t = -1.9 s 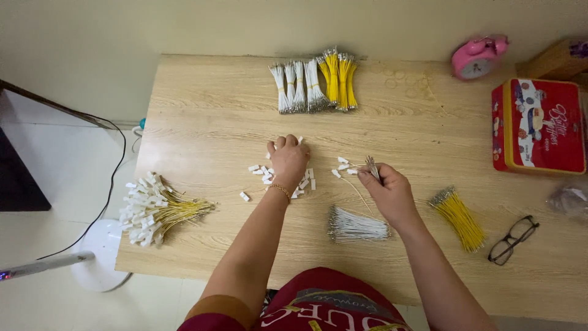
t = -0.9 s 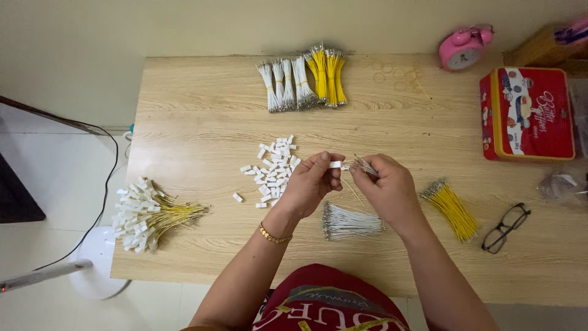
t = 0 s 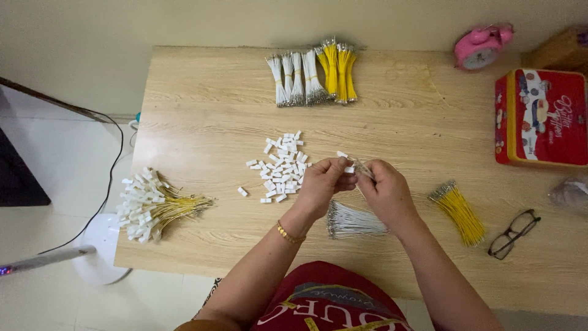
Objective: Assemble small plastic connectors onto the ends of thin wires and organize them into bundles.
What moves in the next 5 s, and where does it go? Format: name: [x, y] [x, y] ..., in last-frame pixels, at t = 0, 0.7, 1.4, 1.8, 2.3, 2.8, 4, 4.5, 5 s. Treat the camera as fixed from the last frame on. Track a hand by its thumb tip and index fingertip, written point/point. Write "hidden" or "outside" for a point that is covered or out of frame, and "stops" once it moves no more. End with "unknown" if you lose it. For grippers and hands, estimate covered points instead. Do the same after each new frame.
bunch of thin white wires: [365, 170] [371, 163] [364, 173] [376, 170] [375, 169] [368, 173] [348, 168] [360, 159] [371, 166]
small white plastic connector: hidden hidden [329, 160] [340, 159] [342, 165] [342, 170] [334, 169] hidden hidden
left hand: [341, 157]/[348, 163] [313, 178]/[304, 168] [326, 153]/[327, 146] [338, 160]/[342, 146] [330, 151]/[346, 155] [330, 152]/[348, 161] [321, 159]/[323, 164] [316, 198]/[309, 195] [331, 161]/[333, 159]
right hand: [359, 177]/[363, 178] [366, 167]/[369, 164] [348, 178]/[351, 179] [361, 172]/[363, 173] [364, 174]/[366, 175] [362, 182]/[365, 180] [346, 173]/[353, 178] [357, 166]/[356, 162] [357, 172]/[354, 170]

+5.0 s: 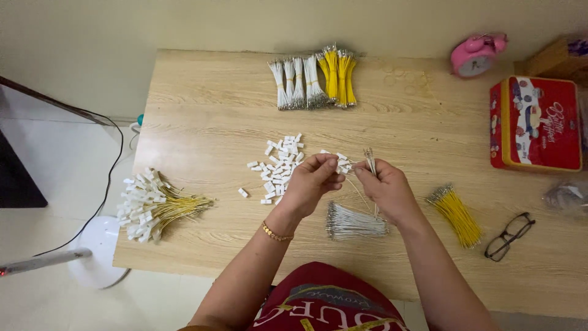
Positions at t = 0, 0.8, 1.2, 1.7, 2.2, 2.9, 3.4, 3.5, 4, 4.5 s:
bunch of thin white wires: [372, 165] [372, 166] [364, 167] [354, 167] [355, 171] [363, 164] [374, 171] [374, 170] [381, 175] [376, 173]
small white plastic connector: [243, 192] [243, 192] [243, 192] [243, 192] [243, 192] [296, 179] [343, 167] [353, 171] [347, 168] [348, 168]
left hand: [333, 160]/[335, 158] [328, 152]/[332, 164] [335, 152]/[331, 166] [330, 154]/[327, 167] [337, 160]/[334, 170] [248, 194]/[245, 193] [338, 165]/[342, 162] [343, 166]/[347, 166] [335, 157]/[342, 157] [333, 154]/[343, 158]
right hand: [359, 171]/[355, 169] [358, 175]/[361, 174] [355, 174]/[355, 174] [348, 174]/[350, 175] [352, 176]/[356, 181] [361, 168]/[362, 170] [363, 175]/[362, 177] [365, 177]/[363, 178] [363, 177]/[364, 180] [364, 179]/[369, 182]

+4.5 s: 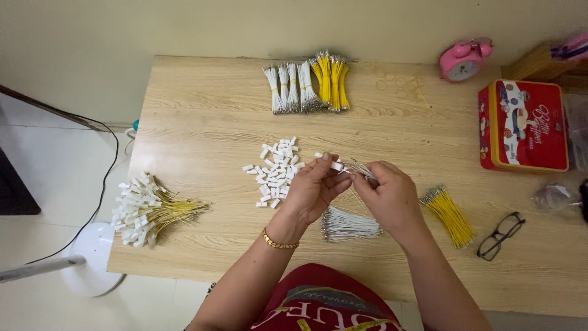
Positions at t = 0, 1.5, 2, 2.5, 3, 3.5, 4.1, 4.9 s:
bunch of thin white wires: [366, 172] [351, 178] [361, 171] [371, 172] [375, 170] [365, 174] [355, 176] [363, 171]
small white plastic connector: [247, 168] hidden [238, 162] [280, 165] [345, 170] [348, 174] hidden hidden
left hand: [324, 154]/[334, 158] [257, 174]/[255, 161] [245, 166]/[242, 153] [347, 172]/[351, 171] [337, 162]/[345, 164] [340, 165]/[342, 169] [339, 171]/[338, 173] [258, 187]/[256, 182]
right hand: [354, 178]/[359, 180] [351, 185]/[356, 192] [356, 178]/[357, 177] [358, 183]/[359, 181] [363, 180]/[362, 177] [350, 182]/[355, 179] [353, 183]/[356, 186] [360, 178]/[364, 169]

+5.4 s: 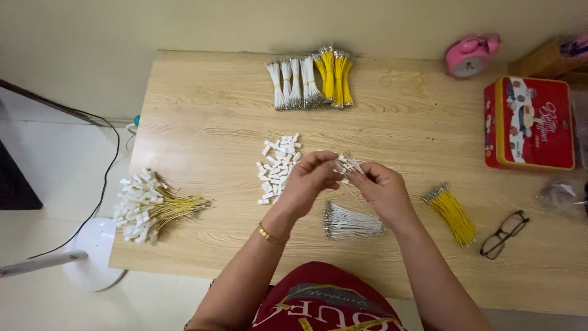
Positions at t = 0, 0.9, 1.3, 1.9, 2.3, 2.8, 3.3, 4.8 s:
bunch of thin white wires: [355, 167] [374, 168] [375, 168] [364, 168] [353, 182] [361, 172] [367, 170] [374, 173]
small white plastic connector: [277, 173] [341, 165] [342, 164] [346, 169] [337, 185] [336, 192] stops
small white plastic connector: [263, 201] [263, 201] [263, 201] [263, 201] [263, 201] [261, 203] hidden [346, 168]
left hand: [333, 164]/[335, 155] [329, 161]/[330, 152] [329, 162]/[332, 148] [337, 169]/[340, 157] [329, 186]/[330, 175] [266, 211]/[262, 200] [314, 183]/[313, 173] [337, 170]/[339, 161]
right hand: [350, 174]/[352, 176] [361, 175]/[361, 172] [361, 175]/[362, 175] [358, 176]/[360, 179] [348, 191]/[352, 195] [356, 179]/[354, 174] [351, 178]/[351, 171] [362, 178]/[365, 176]

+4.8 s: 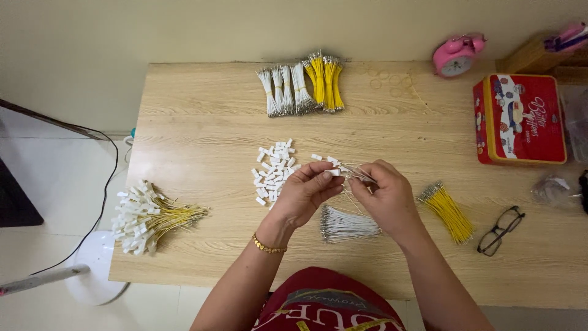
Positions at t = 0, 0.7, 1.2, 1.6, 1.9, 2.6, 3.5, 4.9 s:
bunch of thin white wires: [362, 176] [352, 181] [339, 196] [348, 181] [346, 174] [354, 182] [359, 178] [361, 181]
small white plastic connector: [334, 172] [337, 180] [326, 196] hidden hidden hidden hidden hidden
small white plastic connector: [260, 201] [260, 201] [260, 201] [259, 203] [258, 203] [332, 181] stops
left hand: [328, 175]/[329, 165] [332, 180]/[333, 171] [325, 197]/[325, 191] [270, 206]/[256, 197] [268, 209]/[256, 203] [332, 182]/[338, 172] [335, 178]/[339, 176] [329, 179]/[337, 171]
right hand: [351, 181]/[353, 179] [347, 187]/[347, 184] [338, 202]/[341, 201] [348, 186]/[344, 183] [345, 182]/[346, 180] [341, 188]/[341, 185] [346, 184]/[345, 183] [352, 189]/[352, 187]

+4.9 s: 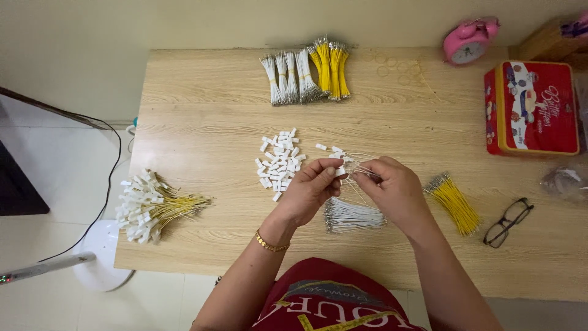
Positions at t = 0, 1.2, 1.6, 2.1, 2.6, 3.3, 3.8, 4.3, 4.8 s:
bunch of thin white wires: [367, 171] [359, 178] [359, 171] [361, 173] [364, 174] [363, 173] [358, 175] [343, 187] [356, 171]
small white plastic connector: [277, 196] [277, 196] [277, 194] [327, 174] [332, 171] [334, 170] [340, 175] [331, 187] hidden
left hand: [333, 168]/[342, 161] [277, 188]/[271, 182] [285, 203]/[276, 192] [324, 173]/[328, 161] [325, 166]/[326, 163] [323, 164]/[323, 165] [334, 170]/[331, 173] [327, 185]/[323, 187] [277, 197]/[260, 186]
right hand: [357, 179]/[357, 177] [361, 183]/[358, 183] [356, 176]/[354, 171] [347, 182]/[346, 176] [348, 183]/[349, 179] [352, 178]/[349, 177] [355, 181]/[353, 184] [340, 194]/[343, 199] [357, 176]/[353, 174]

